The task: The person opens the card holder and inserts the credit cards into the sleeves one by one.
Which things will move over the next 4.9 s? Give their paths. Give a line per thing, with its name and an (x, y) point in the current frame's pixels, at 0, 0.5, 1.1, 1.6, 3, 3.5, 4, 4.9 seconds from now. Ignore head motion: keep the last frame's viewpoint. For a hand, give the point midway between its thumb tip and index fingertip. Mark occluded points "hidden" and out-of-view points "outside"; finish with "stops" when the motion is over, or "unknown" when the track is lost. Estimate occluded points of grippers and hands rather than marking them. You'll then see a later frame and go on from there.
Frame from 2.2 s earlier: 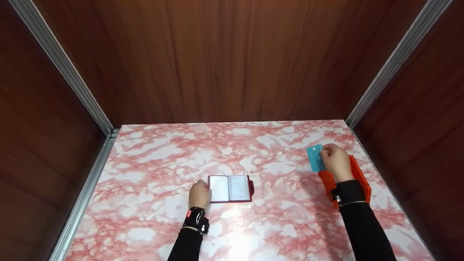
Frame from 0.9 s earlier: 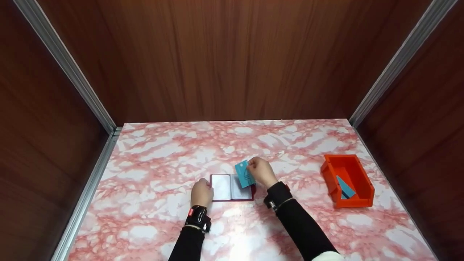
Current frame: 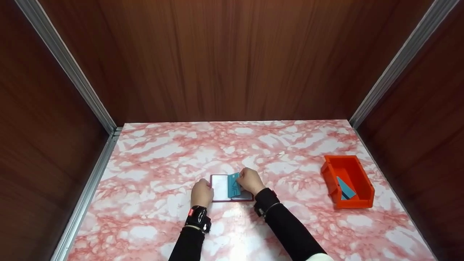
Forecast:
teal credit card: (234, 185) (233, 185) (232, 186) (228, 187) (220, 188) stops
right hand: (244, 177) (243, 177) (242, 178) (239, 180) (233, 179) (241, 172) (245, 173) (247, 176)

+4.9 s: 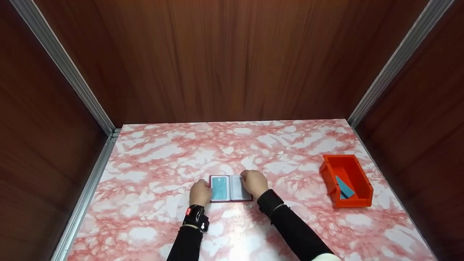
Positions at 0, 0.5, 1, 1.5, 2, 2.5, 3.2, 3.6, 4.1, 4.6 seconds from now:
right hand: (246, 176) (245, 178) (245, 180) (244, 181) (237, 183) (231, 185) (225, 185) stops

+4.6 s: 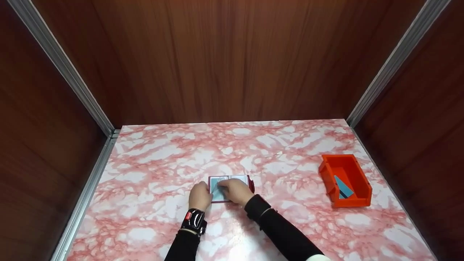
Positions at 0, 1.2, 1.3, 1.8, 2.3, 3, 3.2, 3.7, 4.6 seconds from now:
right hand: (225, 185) (231, 176) (232, 176) (240, 173) (263, 164) (305, 156) (316, 155) (335, 158) (340, 173)

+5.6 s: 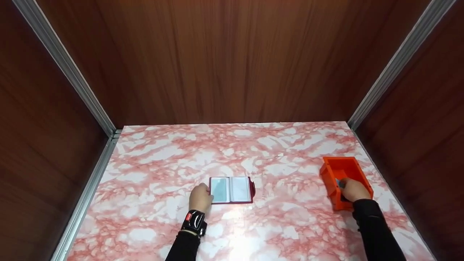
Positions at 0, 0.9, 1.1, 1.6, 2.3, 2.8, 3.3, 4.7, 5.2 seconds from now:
teal credit card with black stripe: (343, 188) (342, 188) (342, 188) (342, 186) (342, 186) (344, 185) (347, 179) (325, 158) (306, 156)
right hand: (343, 184) (344, 182) (344, 182) (345, 181) (344, 181) (350, 177) (354, 170) (332, 147) (314, 145)

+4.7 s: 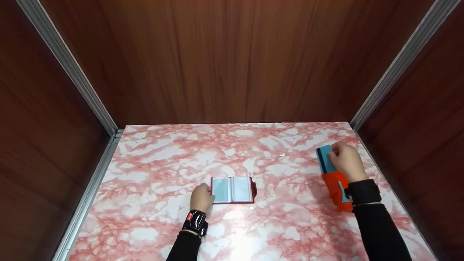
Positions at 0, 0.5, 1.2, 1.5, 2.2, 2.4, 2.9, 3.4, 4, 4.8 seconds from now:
teal credit card with black stripe: (327, 159) (308, 157) (276, 158) (266, 161) (247, 173) (243, 178) (237, 184) stops
right hand: (334, 148) (316, 146) (285, 148) (275, 151) (255, 164) (251, 168) (244, 175) (244, 178) stops

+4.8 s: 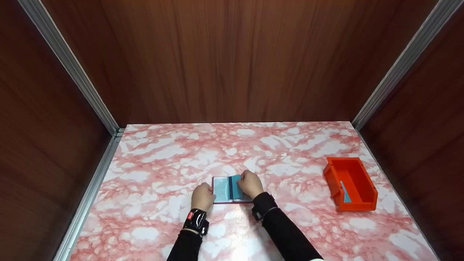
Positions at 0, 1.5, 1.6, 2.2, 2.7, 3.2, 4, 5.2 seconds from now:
teal credit card with black stripe: (236, 187) (228, 188) (227, 188) (223, 189) stops
right hand: (245, 179) (239, 182) (238, 182) (234, 181) (234, 182) (237, 176) (247, 173) (248, 178)

